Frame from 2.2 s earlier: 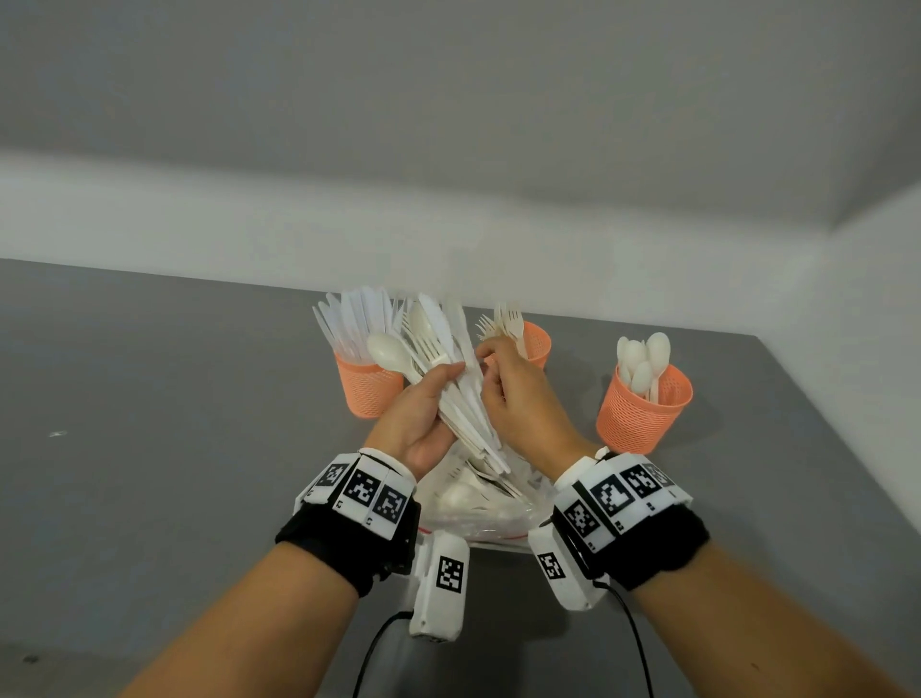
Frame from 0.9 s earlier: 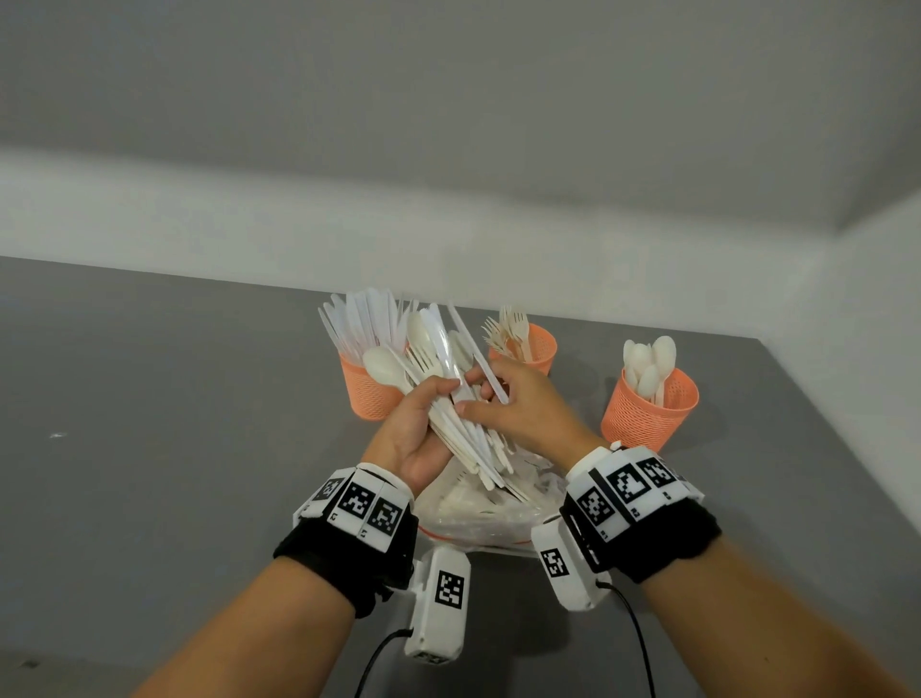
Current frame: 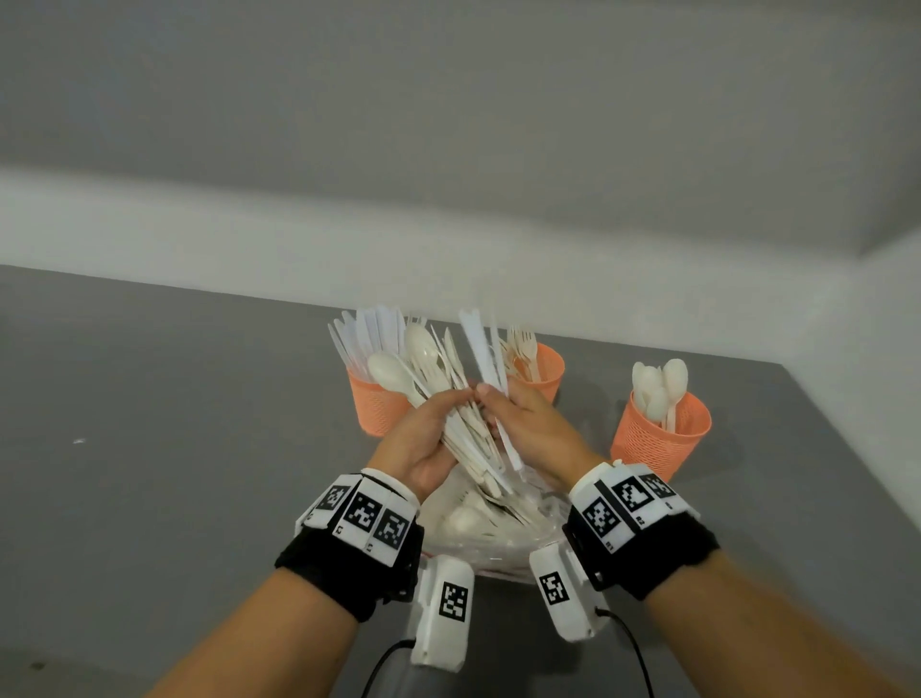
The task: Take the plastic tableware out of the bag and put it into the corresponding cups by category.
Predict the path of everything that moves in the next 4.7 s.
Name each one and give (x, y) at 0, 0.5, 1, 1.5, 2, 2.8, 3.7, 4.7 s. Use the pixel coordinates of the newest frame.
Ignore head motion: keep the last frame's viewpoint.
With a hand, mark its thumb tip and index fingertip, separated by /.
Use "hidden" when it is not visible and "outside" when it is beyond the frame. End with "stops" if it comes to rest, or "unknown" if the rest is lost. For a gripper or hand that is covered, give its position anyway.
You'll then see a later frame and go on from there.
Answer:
bunch of white plastic cutlery: (452, 404) (391, 386) (351, 385) (318, 384) (316, 377) (316, 373) (361, 384) (429, 371)
few white plastic knives: (491, 381) (426, 347) (423, 351) (397, 289) hidden hidden hidden hidden
left hand: (476, 395)/(498, 388) (415, 412)/(429, 366) (376, 386)/(385, 363) (344, 378)/(350, 370) (351, 379)/(362, 345) (344, 360)/(358, 352) (381, 375)/(409, 371) (436, 349)/(452, 342)
right hand: (477, 382)/(465, 390) (404, 374)/(407, 368) (406, 347)/(390, 352) (385, 304)/(386, 291) (294, 355)/(305, 354) (372, 336)/(373, 342) (366, 378)/(367, 382) (443, 352)/(425, 348)

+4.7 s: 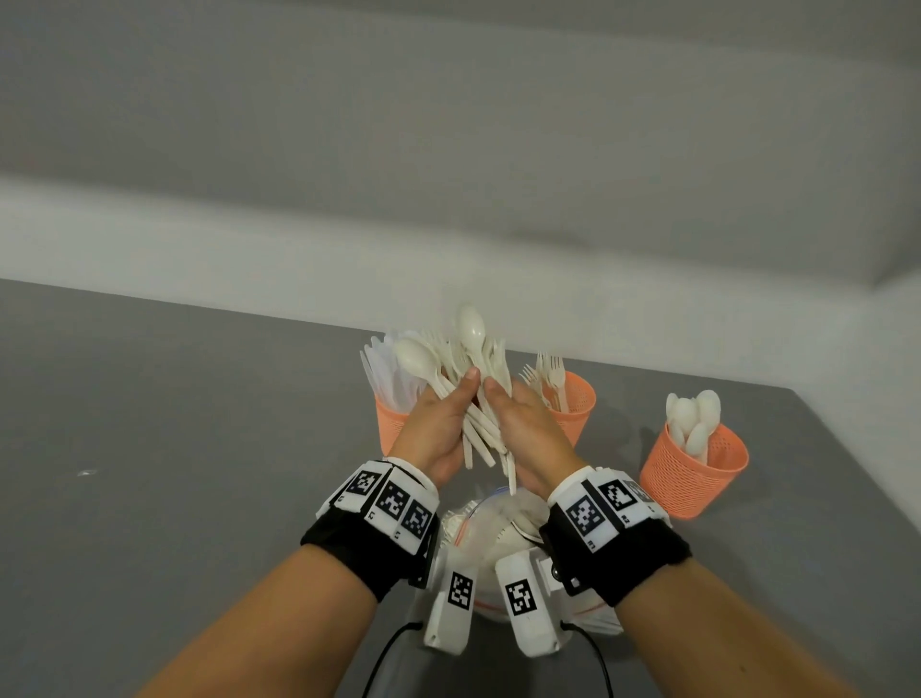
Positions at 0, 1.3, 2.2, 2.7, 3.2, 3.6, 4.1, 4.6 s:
bunch of white plastic cutlery: (469, 393) (479, 403) (473, 393) (477, 393) (467, 401) (486, 402) stops
few cream plastic forks: (499, 389) (586, 338) hidden hidden hidden hidden hidden hidden
few cream plastic forks: hidden hidden hidden hidden hidden hidden (536, 350) (520, 384)
left hand: (477, 371)/(490, 363) (502, 382)/(514, 380) (483, 384)/(497, 373) (500, 361)/(518, 376) (494, 382)/(512, 385) (502, 411)/(516, 389) (494, 382)/(511, 382) (495, 383)/(510, 376)
right hand: (485, 374)/(465, 369) (560, 329)/(562, 340) (469, 404)/(477, 379) (467, 385)/(470, 429) (488, 369)/(485, 365) (482, 363)/(493, 399) (533, 334)/(519, 353) (497, 401)/(500, 405)

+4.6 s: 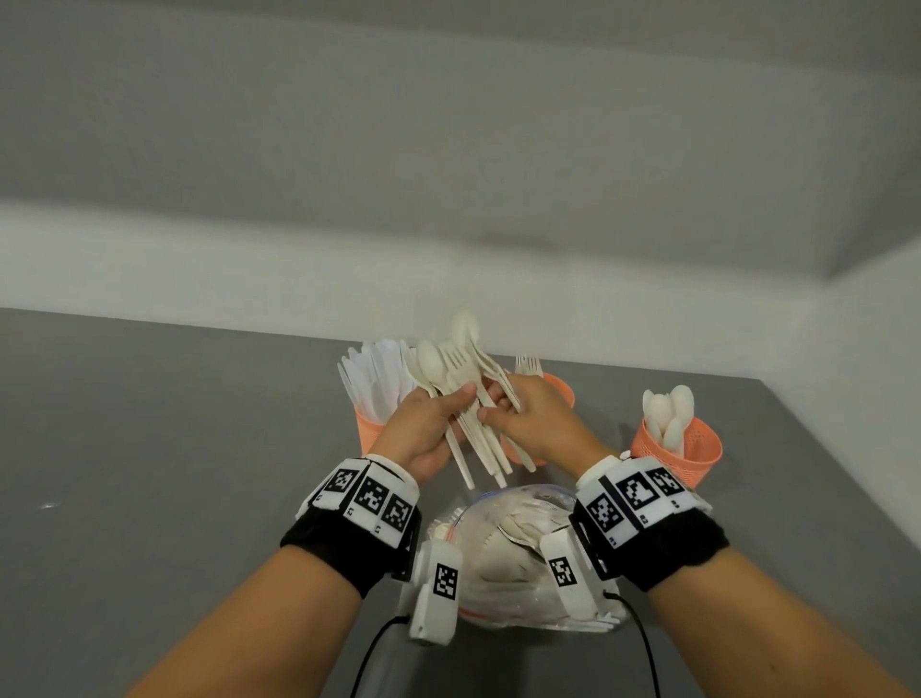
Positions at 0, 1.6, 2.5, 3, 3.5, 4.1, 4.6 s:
clear zip bag: (512, 561) (512, 561) (512, 561) (512, 561) (511, 552) (508, 537) (489, 538)
bunch of white plastic cutlery: (465, 403) (469, 395) (612, 416) (666, 424) hidden hidden hidden
few cream plastic forks: (501, 389) (538, 385) hidden hidden hidden hidden hidden
right hand: (478, 407)/(482, 411) (536, 344)/(548, 344) unknown

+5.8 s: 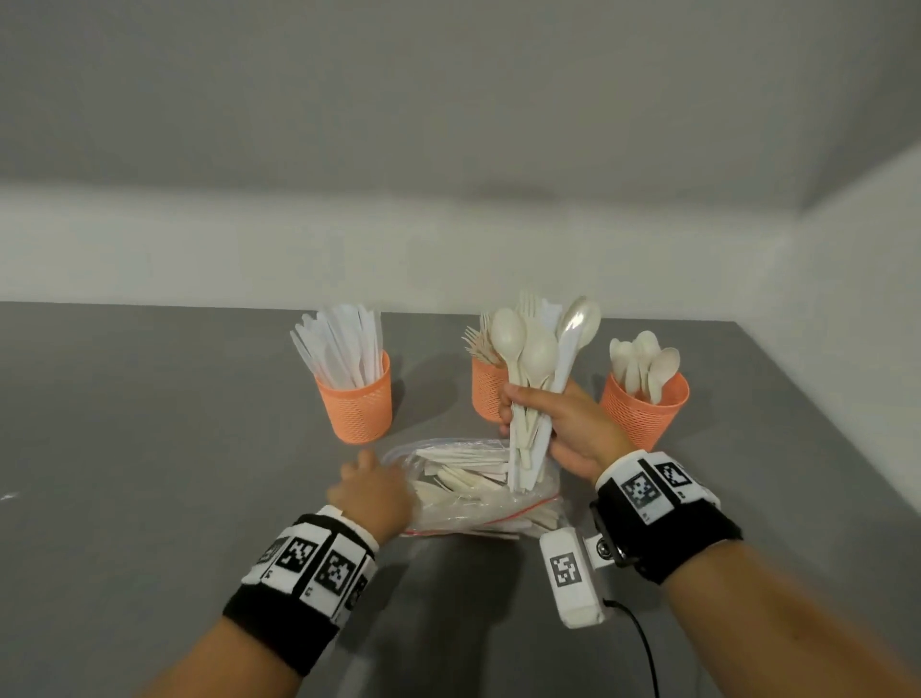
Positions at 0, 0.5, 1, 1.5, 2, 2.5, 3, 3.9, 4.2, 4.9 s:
bunch of white plastic cutlery: (537, 386) (445, 420) (403, 395) (382, 390) (372, 387) (355, 392) (342, 398) (284, 385) (291, 390) (210, 387)
bunch of white plastic knives: hidden hidden hidden (437, 355) (422, 392) (434, 394) (406, 417) (421, 406) (401, 417) (396, 431)
left hand: (404, 490)/(404, 472) (481, 411)/(487, 403) (427, 380)/(439, 369) (414, 365)/(404, 358) (414, 366)/(410, 375) (384, 360)/(384, 362) (366, 375)/(363, 359) (300, 347)/(292, 352) (313, 356)/(310, 361) (223, 356)/(215, 357)
right hand: (501, 389)/(499, 380) (420, 462)/(410, 458) (449, 373)/(439, 390) (445, 374)/(443, 376) (422, 414)/(427, 427) (435, 413)/(423, 424) (402, 431)/(391, 430) (398, 420)/(383, 409) (371, 423)/(359, 420) (389, 462)/(380, 459)

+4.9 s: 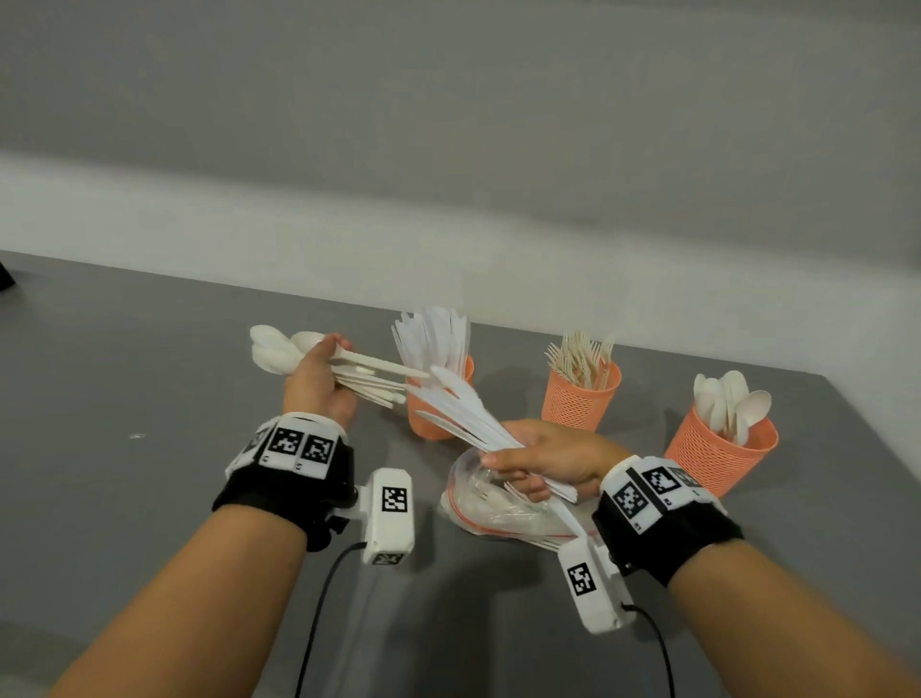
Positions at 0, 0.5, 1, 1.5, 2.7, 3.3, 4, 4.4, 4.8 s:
bunch of white plastic cutlery: (324, 366) (348, 389) (346, 377) (351, 379) (357, 395) (361, 396) (397, 401) (412, 403) (405, 404)
bunch of white plastic knives: (485, 430) (512, 239) (437, 341) hidden hidden hidden hidden hidden hidden
white plastic knife: hidden hidden (415, 436) (404, 524) (410, 489) (442, 309) hidden hidden hidden
white plastic knife: hidden hidden hidden hidden hidden hidden (397, 332) (444, 324) (471, 280)
left hand: (336, 340)/(333, 340) (360, 347)/(358, 363) (369, 344)/(366, 357) (375, 349)/(370, 359) (387, 372)/(392, 369) (395, 377)/(399, 376) (435, 390)/(434, 398) (447, 406)/(453, 398) (434, 402)/(436, 402)
right hand: (477, 457)/(466, 454) (476, 252)/(489, 268) (446, 304)/(460, 286) (457, 310)/(447, 317) (409, 477)/(421, 464) (470, 274)/(471, 270) (398, 314)/(400, 323) (450, 296)/(446, 314) (498, 232)/(493, 245)

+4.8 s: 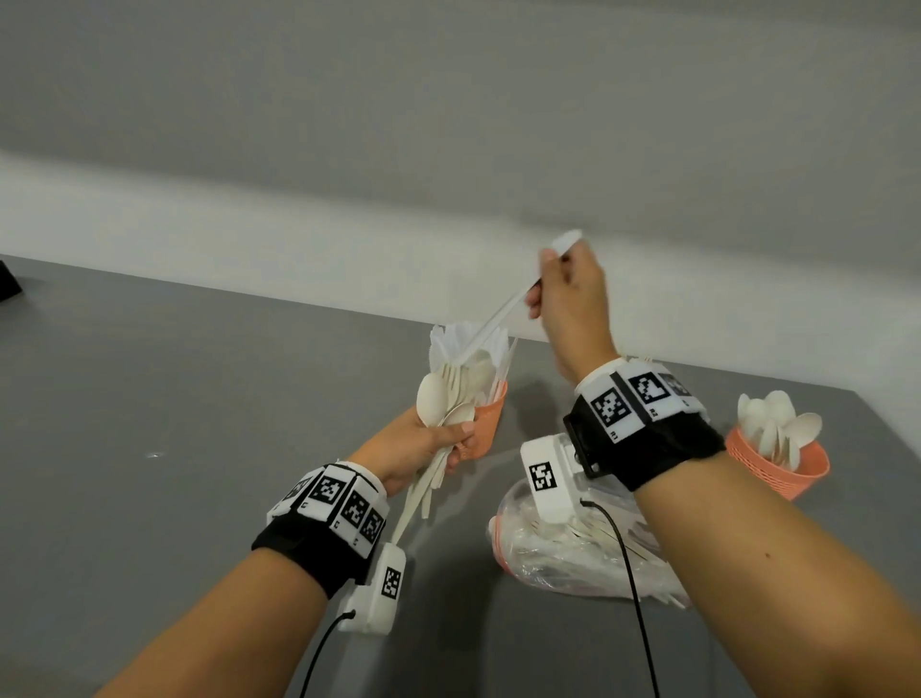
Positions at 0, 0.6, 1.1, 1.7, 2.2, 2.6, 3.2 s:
bunch of white plastic cutlery: (443, 427) (431, 413) (476, 424) (520, 417) (550, 418) (581, 413) (588, 407)
white plastic knife: (517, 298) (485, 365) hidden hidden hidden hidden hidden
cream plastic fork: hidden hidden hidden (550, 395) (604, 388) (616, 382) (614, 402)
left hand: (474, 425)/(476, 425) (466, 411)/(457, 390) (520, 434)/(510, 402) (555, 428)/(546, 381) (578, 401)/(582, 392) (617, 430)/(615, 380) (599, 440)/(604, 373)
right hand: (547, 248)/(542, 262) (484, 329)/(480, 327) (499, 376)/(489, 376) (556, 374)/(549, 398) (624, 349)/(603, 355) (618, 342)/(617, 361) (593, 404)/(613, 427)

